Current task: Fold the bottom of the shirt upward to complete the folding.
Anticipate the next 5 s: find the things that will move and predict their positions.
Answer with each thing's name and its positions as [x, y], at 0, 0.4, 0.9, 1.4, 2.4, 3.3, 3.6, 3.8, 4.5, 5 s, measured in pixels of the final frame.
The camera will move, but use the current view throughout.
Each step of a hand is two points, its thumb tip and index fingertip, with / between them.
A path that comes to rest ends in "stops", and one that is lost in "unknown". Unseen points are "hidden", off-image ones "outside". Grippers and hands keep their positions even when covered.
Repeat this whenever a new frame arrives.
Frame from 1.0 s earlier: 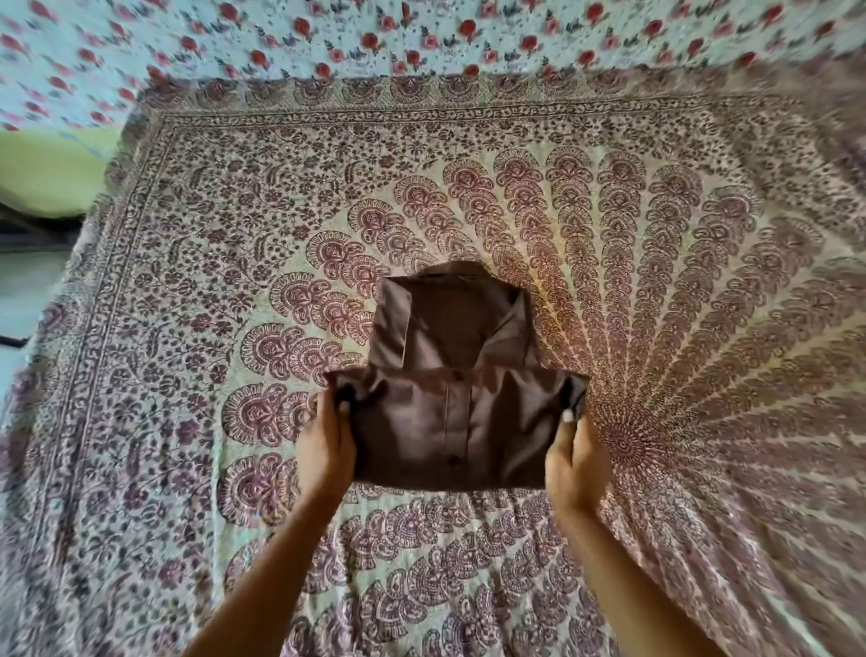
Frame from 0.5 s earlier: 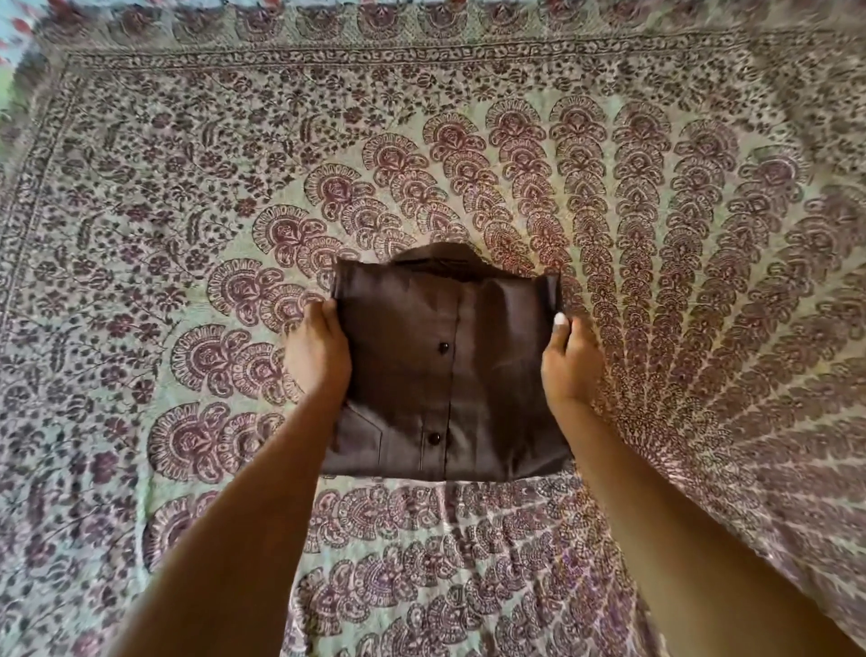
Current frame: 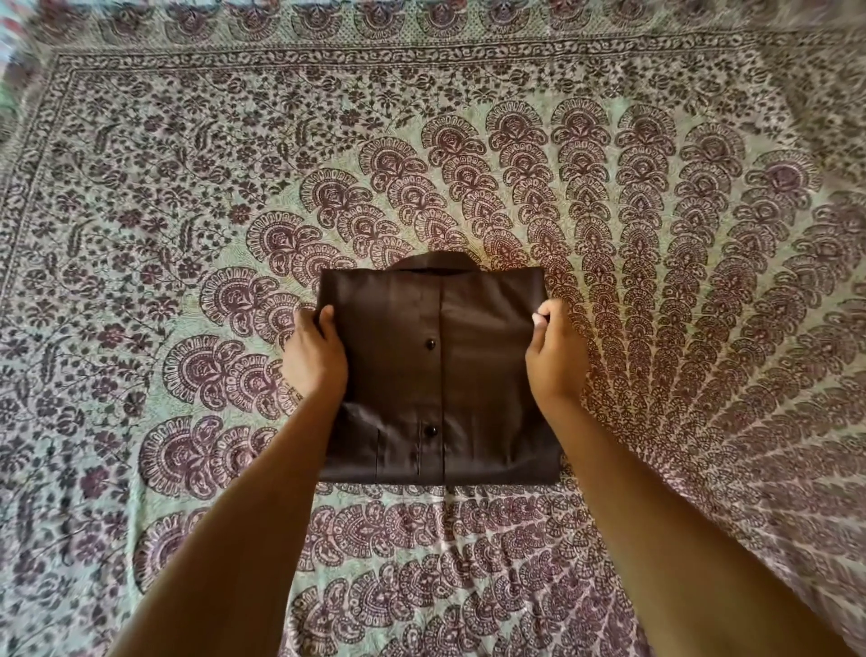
dark brown button-up shirt: [437, 373] [438, 375] [435, 376] [435, 376] [436, 378] [434, 380] [434, 380] [434, 380] [433, 386] [461, 383]
left hand: [323, 307]/[314, 323] [345, 310]/[329, 287] [411, 314]/[400, 279] [390, 406]/[377, 366] [311, 406]/[306, 402] [367, 359]/[359, 335] [406, 321]/[398, 286] [344, 312]/[328, 284] [351, 383]/[339, 355] [447, 417]/[462, 372]
right hand: [545, 317]/[546, 315] [524, 320]/[530, 300] [467, 332]/[487, 294] [483, 411]/[495, 367] [542, 417]/[551, 421] [504, 385]/[514, 351] [472, 353]/[490, 317] [487, 351]/[512, 318] [422, 348]/[426, 352] [424, 340]/[438, 335]

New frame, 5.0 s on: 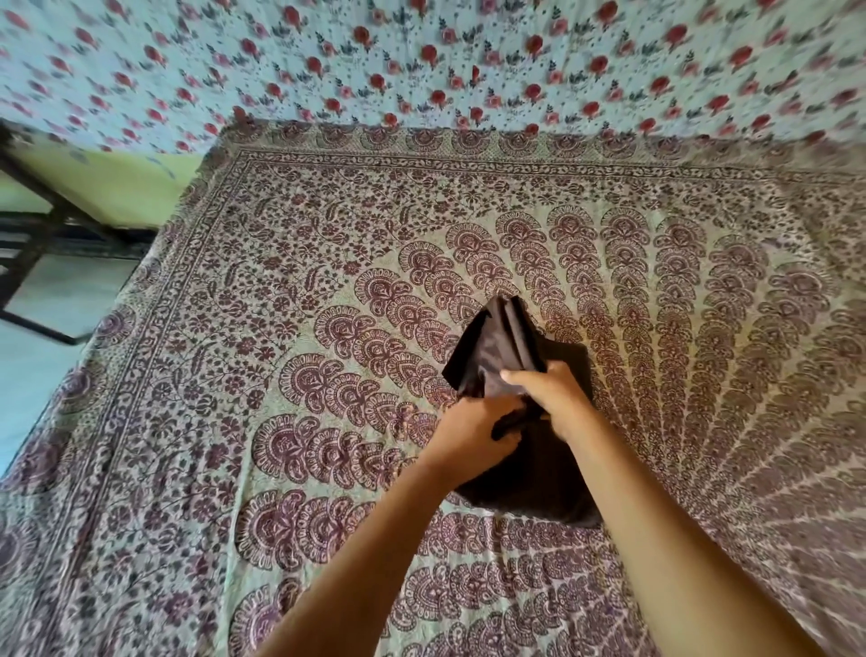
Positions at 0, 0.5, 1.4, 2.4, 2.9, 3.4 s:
dark brown button-up shirt: [521, 410] [487, 398] [482, 477] [210, 619] outside [17, 639]
left hand: [513, 428]/[526, 396] [389, 374]/[437, 389] [406, 433]/[395, 434] [7, 576]/[27, 535] outside outside
right hand: [499, 369]/[506, 369] [525, 327]/[517, 376] [589, 466]/[598, 464] [334, 584]/[369, 564] outside [90, 620]/[142, 589]

